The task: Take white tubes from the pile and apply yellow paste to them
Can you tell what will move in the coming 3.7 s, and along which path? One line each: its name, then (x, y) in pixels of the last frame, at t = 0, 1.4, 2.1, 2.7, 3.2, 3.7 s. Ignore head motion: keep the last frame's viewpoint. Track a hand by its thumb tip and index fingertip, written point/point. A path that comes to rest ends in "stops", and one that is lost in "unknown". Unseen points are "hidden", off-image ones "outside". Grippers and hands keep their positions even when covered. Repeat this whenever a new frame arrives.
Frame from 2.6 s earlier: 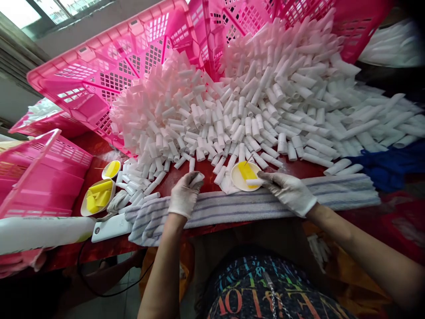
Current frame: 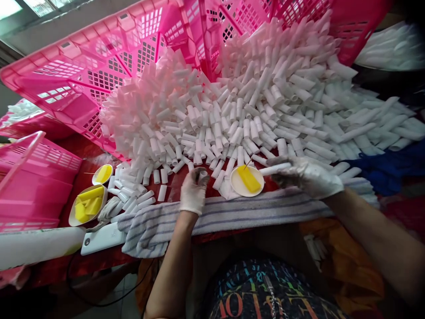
thin wooden stick: hidden hidden hidden hidden (246, 168) (256, 168)
long white tube: hidden (259, 185) (272, 190) hidden hidden hidden
short white tube cap: (202, 175) (227, 183) (250, 195) hidden hidden hidden
left hand: (205, 175)/(202, 169) (233, 187)/(228, 177) (257, 192)/(254, 194) (268, 199)/(258, 187) (253, 201)/(234, 170) (255, 196)/(234, 169)

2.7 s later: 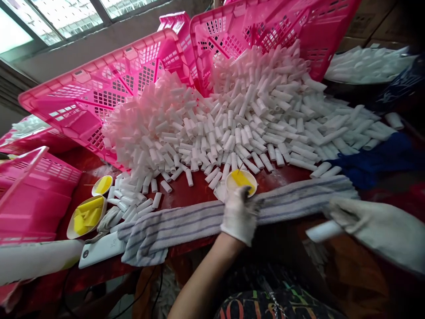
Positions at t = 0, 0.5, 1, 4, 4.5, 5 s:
thin wooden stick: hidden (238, 171) (247, 170) stops
long white tube: hidden hidden hidden hidden (260, 177) (250, 182)
left hand: (260, 198)/(251, 188) (248, 203)/(229, 174) (249, 198)/(229, 173) (163, 187)/(157, 182) (175, 185)/(167, 183) (189, 186)/(186, 181)

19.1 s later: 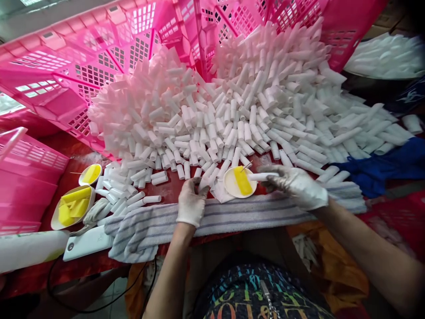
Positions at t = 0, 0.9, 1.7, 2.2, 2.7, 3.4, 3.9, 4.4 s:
long white tube: (263, 177) (251, 186) (255, 194) (276, 209) hidden hidden hidden hidden
short white tube cap: (203, 184) (214, 185) (233, 200) hidden hidden hidden hidden hidden
long white tube: hidden hidden hidden hidden hidden (248, 175) (251, 183) (249, 186)
left hand: (206, 184)/(201, 179) (220, 187)/(217, 179) (248, 204)/(239, 192) (267, 197)/(272, 210) (198, 173)/(196, 169) (223, 188)/(219, 183) (224, 186)/(220, 179) (221, 190)/(213, 183)
right hand: (264, 172)/(259, 168) (253, 187)/(249, 177) (263, 186)/(259, 184) (277, 195)/(280, 210) (280, 159)/(286, 161) (249, 174)/(248, 172) (251, 185)/(250, 177) (253, 187)/(250, 182)

